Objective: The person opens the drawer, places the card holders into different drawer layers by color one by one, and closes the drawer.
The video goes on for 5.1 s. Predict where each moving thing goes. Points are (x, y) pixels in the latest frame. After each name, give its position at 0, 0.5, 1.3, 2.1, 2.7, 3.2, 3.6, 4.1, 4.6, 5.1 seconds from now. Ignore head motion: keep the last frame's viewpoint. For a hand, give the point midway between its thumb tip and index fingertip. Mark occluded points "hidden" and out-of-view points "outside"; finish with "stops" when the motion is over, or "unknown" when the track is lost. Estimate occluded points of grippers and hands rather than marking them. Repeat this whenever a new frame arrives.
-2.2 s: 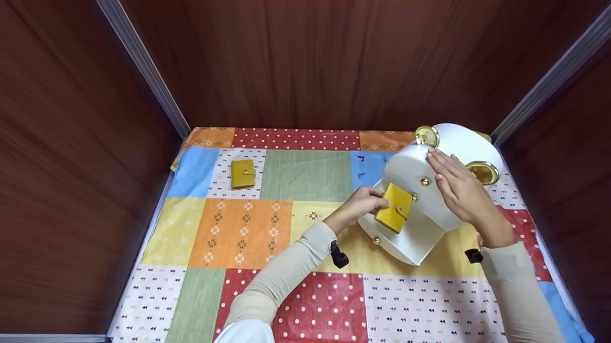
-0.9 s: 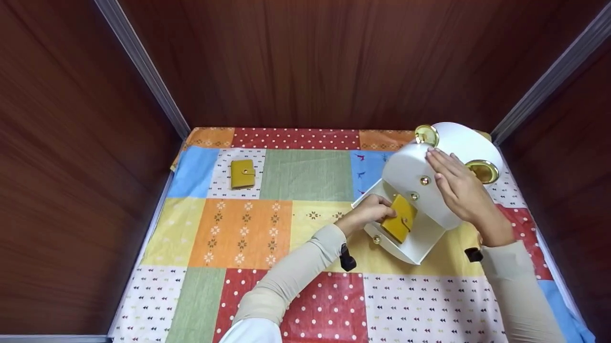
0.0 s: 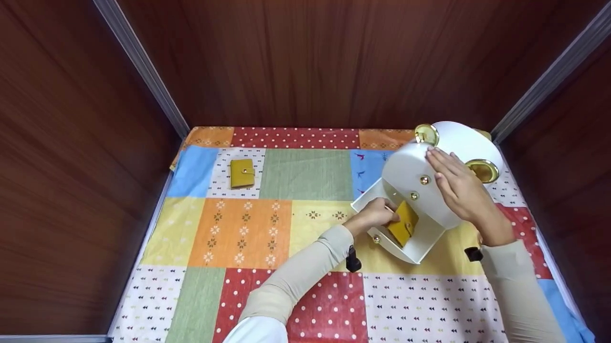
left hand: (403, 214) (402, 216) (392, 211) (392, 201) (380, 186) (365, 175) (349, 166) (338, 157) (323, 150) (310, 146)

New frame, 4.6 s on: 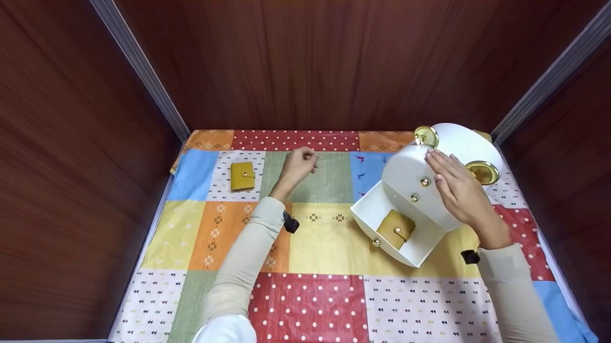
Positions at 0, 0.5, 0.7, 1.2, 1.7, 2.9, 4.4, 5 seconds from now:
left hand: (322, 152) (309, 149) (303, 148) (285, 148) (271, 149) (244, 166) (243, 185) (239, 179)

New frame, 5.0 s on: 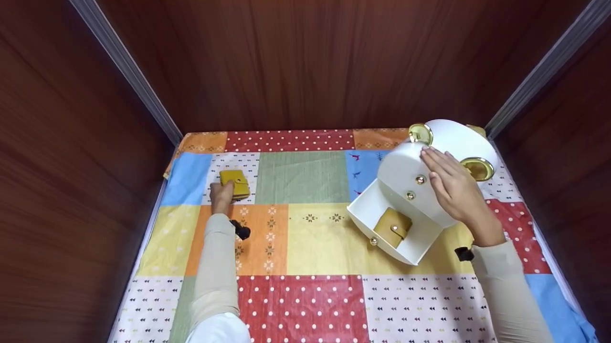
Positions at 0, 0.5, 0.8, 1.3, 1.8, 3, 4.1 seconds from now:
yellow card holder: (235, 184) (235, 186) (236, 186) (236, 185) (235, 181) (239, 172) (250, 163)
left hand: (233, 181) (233, 184) (234, 186) (234, 184) (233, 180) (237, 168) (248, 157)

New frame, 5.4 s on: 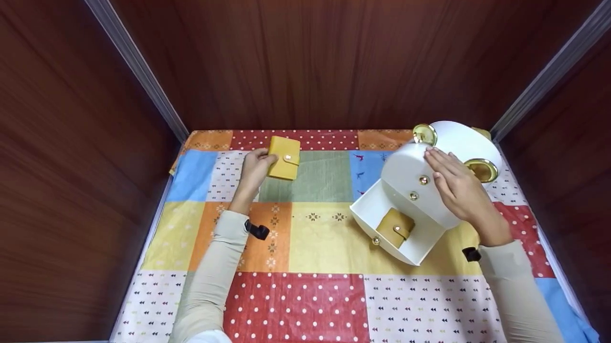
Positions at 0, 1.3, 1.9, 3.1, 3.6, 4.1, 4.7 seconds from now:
yellow card holder: (284, 158) (317, 164) (333, 167) (358, 178) (367, 182) (375, 188) (381, 194)
left hand: (281, 150) (314, 155) (330, 158) (356, 169) (366, 174) (373, 180) (382, 186)

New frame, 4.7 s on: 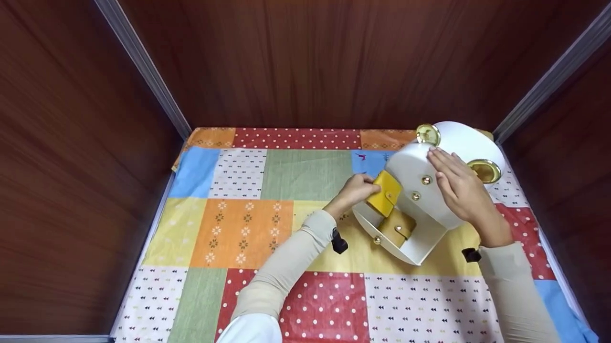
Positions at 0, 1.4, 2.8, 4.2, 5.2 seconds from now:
yellow card holder: (384, 193) (386, 208) (386, 215) stops
left hand: (384, 185) (383, 200) (380, 196) (375, 232) (381, 242)

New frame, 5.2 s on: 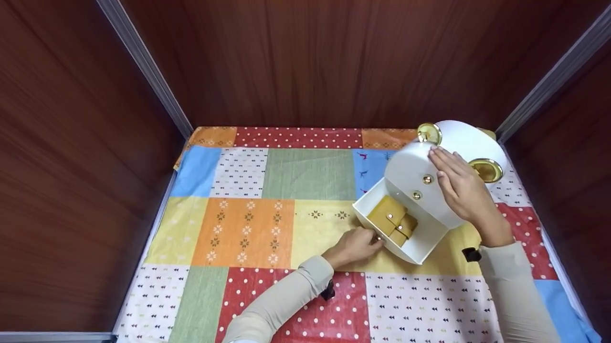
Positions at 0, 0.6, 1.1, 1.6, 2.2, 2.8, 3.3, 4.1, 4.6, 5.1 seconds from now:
yellow card holder: (403, 229) (406, 224) (410, 219) (414, 216) hidden hidden hidden hidden hidden hidden
yellow card holder: (387, 214) (390, 208) (395, 204) (398, 202) (402, 201) (404, 200) hidden hidden hidden hidden
white drawer with gold knob: (399, 230) (402, 224) (405, 220) (406, 217) (409, 214) (411, 212) (411, 210) stops
left hand: (382, 241) (385, 233) (390, 227) (396, 223) (402, 219) (405, 217) (409, 214) (411, 211) stops

